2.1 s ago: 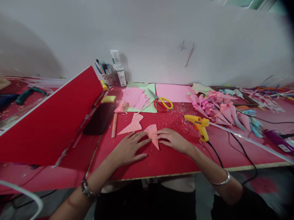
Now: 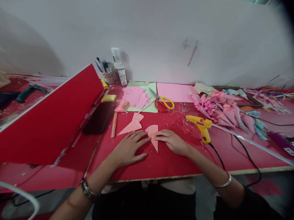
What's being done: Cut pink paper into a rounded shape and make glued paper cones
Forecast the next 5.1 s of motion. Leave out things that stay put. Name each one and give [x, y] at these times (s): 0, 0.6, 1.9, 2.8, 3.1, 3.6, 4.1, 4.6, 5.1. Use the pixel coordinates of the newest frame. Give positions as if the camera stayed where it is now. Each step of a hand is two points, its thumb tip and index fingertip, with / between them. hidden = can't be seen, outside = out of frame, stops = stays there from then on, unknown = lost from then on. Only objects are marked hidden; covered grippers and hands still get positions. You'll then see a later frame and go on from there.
pink checked paper cone: [153, 136] [153, 137] [153, 136] [146, 134] [141, 173] [154, 185] [148, 135] [132, 124] [133, 124]
left hand: [147, 155]/[151, 140] [146, 155]/[151, 140] [146, 154]/[151, 140] [153, 156]/[157, 145] [139, 150]/[142, 141] [140, 146]/[145, 136] [148, 150]/[150, 161] [121, 134]/[126, 123] [123, 134]/[126, 123]
right hand: [165, 140]/[153, 140] [157, 132]/[148, 130] [174, 152]/[162, 161] [165, 142]/[166, 148] [169, 144]/[167, 146] [153, 182]/[145, 177] [147, 137]/[140, 142] [133, 110]/[129, 109] [134, 104]/[135, 96]

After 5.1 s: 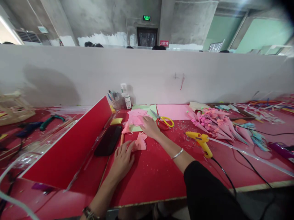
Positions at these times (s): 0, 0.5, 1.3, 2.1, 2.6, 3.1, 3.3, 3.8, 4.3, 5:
pink checked paper piece: [138, 119] [154, 147] [165, 169] [166, 167] stops
left hand: [131, 154]/[134, 142] [145, 150]/[140, 137] [165, 187]/[171, 177] [162, 176]/[164, 176] [164, 178]/[165, 179] [162, 175]/[158, 173] [162, 173]/[155, 177] [161, 172]/[154, 178] [161, 172]/[154, 178] [165, 174]/[156, 175]
right hand: [140, 125]/[140, 118] [178, 158]/[168, 151] [177, 179]/[172, 177] [179, 175]/[179, 178] [182, 174]/[178, 172] [176, 173]/[177, 177] [176, 173]/[177, 176] [179, 173]/[180, 177] [184, 175]/[180, 174] [175, 173]/[177, 176]

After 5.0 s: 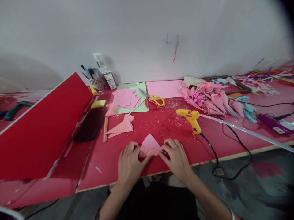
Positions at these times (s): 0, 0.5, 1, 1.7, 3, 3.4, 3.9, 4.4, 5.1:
left hand: [150, 153]/[141, 155] [151, 153]/[141, 155] [149, 152]/[141, 155] [149, 152]/[141, 152] [141, 151]/[139, 146] [140, 151]/[140, 148] [145, 160]/[149, 149] [159, 176]/[162, 156] [166, 180]/[165, 155]
right hand: [160, 152]/[162, 154] [161, 151]/[162, 154] [169, 152]/[169, 154] [163, 161]/[152, 156] [155, 151]/[159, 153] [164, 152]/[163, 151] [169, 156]/[157, 151] [173, 156]/[160, 150] [175, 159]/[161, 151]

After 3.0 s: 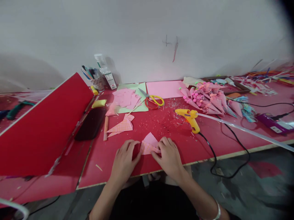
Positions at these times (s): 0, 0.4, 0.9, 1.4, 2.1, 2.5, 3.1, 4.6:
left hand: [140, 150]/[139, 145] [140, 150]/[140, 146] [144, 158]/[149, 148] [158, 174]/[161, 154] [165, 178]/[165, 153] [162, 179]/[164, 153] [153, 174]/[158, 154] [147, 169]/[145, 147]
right hand: [155, 150]/[158, 151] [163, 151]/[163, 150] [168, 155]/[156, 150] [173, 155]/[160, 148] [175, 157]/[161, 149] [174, 158]/[160, 152] [172, 159]/[159, 153] [172, 162]/[161, 153]

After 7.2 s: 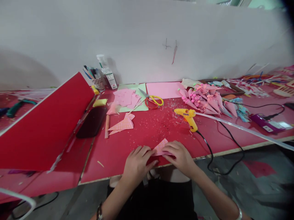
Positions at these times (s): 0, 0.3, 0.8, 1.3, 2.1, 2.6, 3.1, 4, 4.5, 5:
pink checked paper piece: [161, 148] [161, 146] [161, 147] [162, 146] [161, 146] [162, 147] [161, 147] [161, 142] stops
yellow hot glue gun: [188, 116] [188, 116] [188, 116] [188, 116] [188, 116] [188, 116] [188, 116] [188, 116] [188, 115] [190, 122]
left hand: [154, 161]/[155, 152] [153, 154]/[151, 157] [151, 151]/[147, 156] [153, 157]/[160, 150] [147, 165]/[151, 154] [146, 164]/[148, 155] [146, 163]/[148, 154] [158, 168]/[160, 147] [165, 159]/[162, 145] [156, 148]/[159, 138]
right hand: [163, 155]/[162, 154] [162, 151]/[163, 154] [162, 147]/[166, 149] [168, 144]/[169, 145] [157, 165]/[154, 153] [173, 162]/[169, 151] [167, 152]/[163, 139] [180, 150]/[173, 149] [190, 126]/[193, 119] [188, 132]/[196, 122]

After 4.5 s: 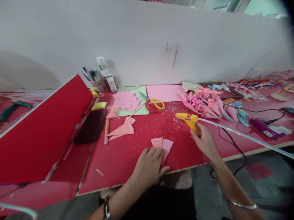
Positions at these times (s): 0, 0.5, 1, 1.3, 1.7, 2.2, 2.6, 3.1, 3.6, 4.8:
yellow hot glue gun: [190, 120] [192, 128] [181, 143] [181, 143] [181, 142] [181, 143] [181, 141] [181, 136] [181, 132] [182, 126]
left hand: [168, 167]/[164, 151] [158, 154]/[161, 143] [155, 153]/[159, 142] [155, 154]/[159, 143] [155, 153]/[159, 143] [155, 154]/[159, 143] [155, 154]/[159, 143] [156, 153]/[159, 143] [156, 153]/[159, 143] [154, 153]/[158, 143]
right hand: [192, 131]/[195, 123] [191, 138]/[198, 127] [186, 151]/[188, 142] [188, 150]/[188, 143] [189, 149]/[189, 142] [189, 150]/[188, 142] [190, 147]/[188, 140] [190, 143]/[188, 136] [190, 139]/[189, 132] [189, 133]/[190, 127]

